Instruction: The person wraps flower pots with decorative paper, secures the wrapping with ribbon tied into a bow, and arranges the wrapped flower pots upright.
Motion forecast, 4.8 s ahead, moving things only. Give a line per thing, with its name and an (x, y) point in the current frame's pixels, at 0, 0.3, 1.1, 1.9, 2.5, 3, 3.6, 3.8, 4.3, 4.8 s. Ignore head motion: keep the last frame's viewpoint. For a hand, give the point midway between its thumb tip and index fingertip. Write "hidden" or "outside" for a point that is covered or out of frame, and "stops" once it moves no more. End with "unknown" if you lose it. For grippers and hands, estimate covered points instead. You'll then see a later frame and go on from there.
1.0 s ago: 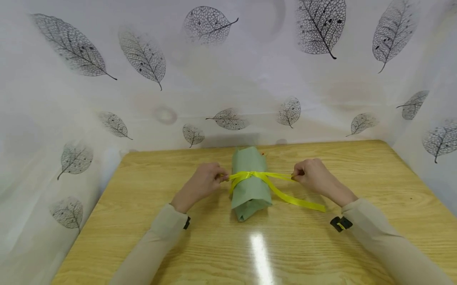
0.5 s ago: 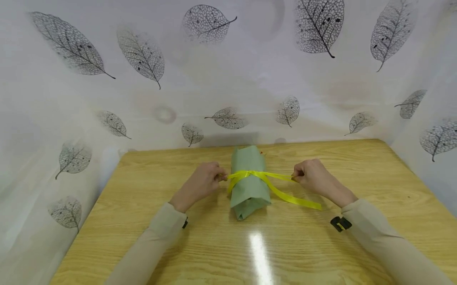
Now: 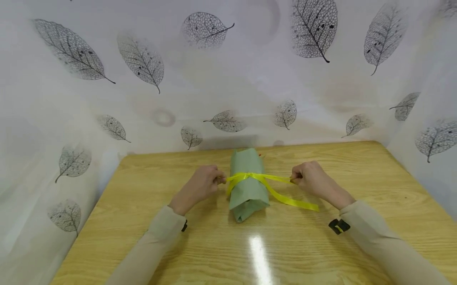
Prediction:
flower pot wrapped in green paper: (248, 186) (248, 186) (249, 186) (249, 185) (248, 163) (246, 172) stops
yellow ribbon: (249, 176) (249, 174) (249, 174) (249, 175) (251, 180) (249, 192) (251, 192) stops
left hand: (224, 182) (224, 173) (233, 181) (241, 185) (241, 172) (240, 180) (239, 180) (232, 180) (197, 195) unknown
right hand: (294, 182) (289, 173) (264, 177) (258, 180) (260, 167) (257, 177) (261, 180) (269, 180) (309, 179) unknown

